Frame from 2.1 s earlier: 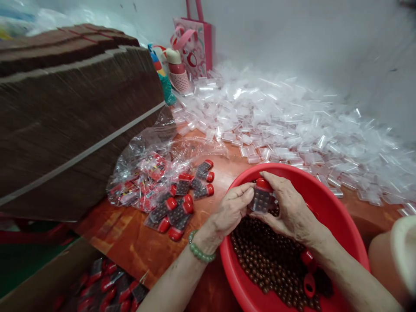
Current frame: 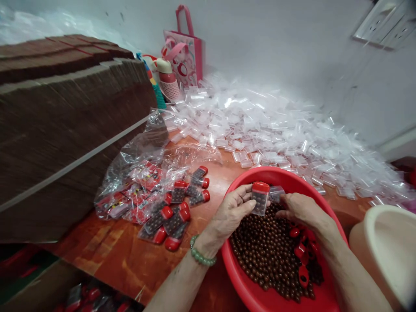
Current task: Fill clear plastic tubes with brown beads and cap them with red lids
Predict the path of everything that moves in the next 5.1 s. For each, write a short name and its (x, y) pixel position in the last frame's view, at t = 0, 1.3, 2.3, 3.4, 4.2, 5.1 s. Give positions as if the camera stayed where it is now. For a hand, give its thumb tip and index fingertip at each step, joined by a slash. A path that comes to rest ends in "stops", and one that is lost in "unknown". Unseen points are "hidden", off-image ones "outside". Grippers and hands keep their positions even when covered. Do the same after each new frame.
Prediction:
bead-filled clear tube with red lid: (259, 198) (196, 184) stops
clear plastic tube: (274, 197) (274, 197) (280, 191) (281, 201) (244, 211) (252, 209)
left hand: (263, 202)/(265, 189) (233, 198)/(230, 179) (269, 198)/(271, 199) (279, 205)/(285, 205) (259, 183)/(263, 174) (257, 175)/(262, 175)
right hand: (283, 213)/(286, 205) (264, 220)/(275, 226) (304, 207)/(299, 207) (287, 214)/(274, 202) (243, 224)/(241, 213) (250, 219)/(249, 209)

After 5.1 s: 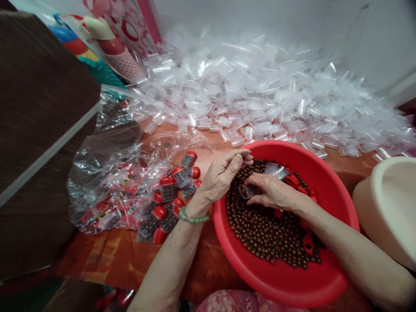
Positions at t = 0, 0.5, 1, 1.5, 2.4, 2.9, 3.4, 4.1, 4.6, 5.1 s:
clear plastic tube: (249, 191) (242, 203) (249, 193) (252, 189) (249, 176) hidden hidden hidden (251, 179) (250, 178)
red flip lid: hidden hidden hidden hidden hidden hidden hidden (276, 182) (270, 173) (272, 174)
left hand: (244, 157)/(253, 155) (243, 157)/(253, 154) (243, 159)/(251, 154) (263, 202)/(273, 181) (247, 158)/(259, 168) (262, 186)/(267, 186) (264, 184)/(270, 186) (264, 181)/(264, 193) (266, 187)/(263, 178) (263, 187)/(263, 175)
right hand: (249, 202)/(246, 191) (245, 210)/(246, 201) (240, 214)/(242, 196) (252, 210)/(242, 202) (288, 212)/(283, 210) (294, 182)/(290, 180) (290, 207)/(284, 206) (277, 182)/(280, 186) (276, 173)/(266, 173) (266, 172)/(269, 171)

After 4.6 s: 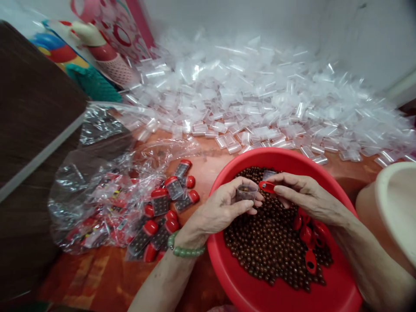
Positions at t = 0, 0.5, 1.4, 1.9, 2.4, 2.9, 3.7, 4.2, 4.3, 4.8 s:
clear plastic tube: (246, 195) (246, 193) (243, 193) (240, 191) (240, 189) (241, 189) (248, 196) stops
red flip lid: (267, 186) (270, 188) (261, 197) (258, 193) (262, 195) (281, 177) (253, 184) stops
left hand: (262, 205)/(260, 193) (259, 203)/(260, 188) (254, 201)/(256, 186) (254, 199)/(253, 184) (253, 203)/(254, 177) (254, 202)/(257, 179) (257, 203)/(266, 199) (252, 200)/(257, 203) (252, 197)/(255, 202) (255, 199)/(263, 198)
right hand: (273, 188)/(263, 185) (263, 186)/(266, 183) (261, 184)/(263, 179) (260, 194)/(251, 184) (260, 200)/(255, 192) (273, 180)/(277, 175) (252, 187)/(253, 183) (253, 193)/(247, 185) (246, 203)/(245, 178) (244, 202)/(243, 174)

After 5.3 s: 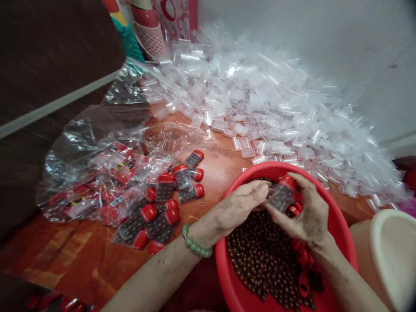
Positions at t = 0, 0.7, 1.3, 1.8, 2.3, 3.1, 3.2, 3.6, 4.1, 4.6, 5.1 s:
clear plastic tube: (281, 198) (269, 201) (266, 199) (263, 199) (226, 200) (166, 202) stops
red flip lid: (289, 183) (272, 187) (269, 182) (265, 182) (233, 187) (180, 196) stops
clear plastic tube: (280, 193) (280, 193) (280, 193) (280, 193) (280, 193) (266, 202) (265, 206) (255, 224) hidden hidden hidden
left hand: (275, 189)/(280, 191) (275, 196)/(280, 181) (281, 204)/(281, 185) (278, 216)/(273, 185) unknown
right hand: (267, 201)/(287, 174) (264, 203)/(275, 175) (284, 218)/(287, 194) (298, 237)/(291, 230) (293, 224)/(293, 228) (262, 210)/(267, 202) (263, 213)/(267, 206) (252, 236)/(242, 234) (264, 235)/(256, 239) (272, 238)/(266, 236) (247, 230)/(243, 233)

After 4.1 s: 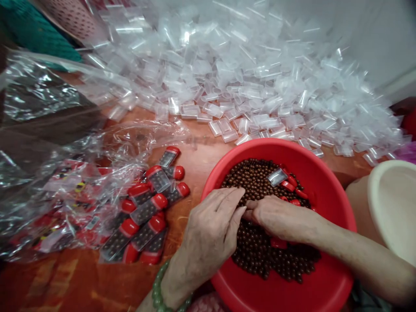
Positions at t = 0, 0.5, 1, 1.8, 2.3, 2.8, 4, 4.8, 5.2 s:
clear plastic tube: hidden hidden hidden (264, 203) (276, 215) (263, 207) (255, 209) (246, 207) (251, 209)
red flip lid: hidden hidden hidden hidden hidden hidden (261, 192) (253, 196) (267, 201)
left hand: (241, 207)/(247, 193) (242, 208)/(247, 194) (239, 208)/(248, 194) (233, 200)/(243, 184) (268, 220)/(274, 188) (267, 210)/(265, 199) (263, 214)/(265, 212) (258, 203)/(254, 213) (264, 209)/(263, 215)
right hand: (259, 219)/(253, 224) (268, 220)/(262, 219) (242, 218)/(238, 221) (262, 221)/(247, 191) (278, 226)/(253, 198) (293, 217)/(287, 215) (276, 204)/(260, 187) (271, 209)/(251, 198) (278, 205)/(275, 177)

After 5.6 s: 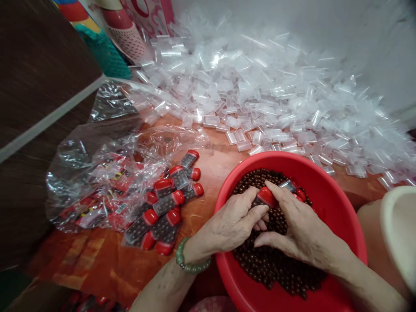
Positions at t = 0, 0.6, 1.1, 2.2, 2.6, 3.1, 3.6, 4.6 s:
clear plastic tube: (260, 205) (259, 208) (259, 210) (264, 197) (264, 195) (265, 200) (268, 204) hidden
red flip lid: (266, 196) (262, 196) (259, 194) (277, 184) (274, 184) (271, 189) (271, 187) hidden
left hand: (270, 204)/(266, 214) (268, 206)/(264, 214) (268, 204)/(264, 209) (269, 213)/(261, 178) (265, 210)/(261, 177) (264, 206)/(273, 198) (281, 220)/(284, 205) unknown
right hand: (256, 238)/(263, 184) (249, 220)/(259, 184) (249, 219)/(257, 185) (281, 186)/(276, 172) (275, 192)/(268, 179) (277, 195)/(266, 181) (260, 216)/(266, 178) (299, 189)/(287, 183)

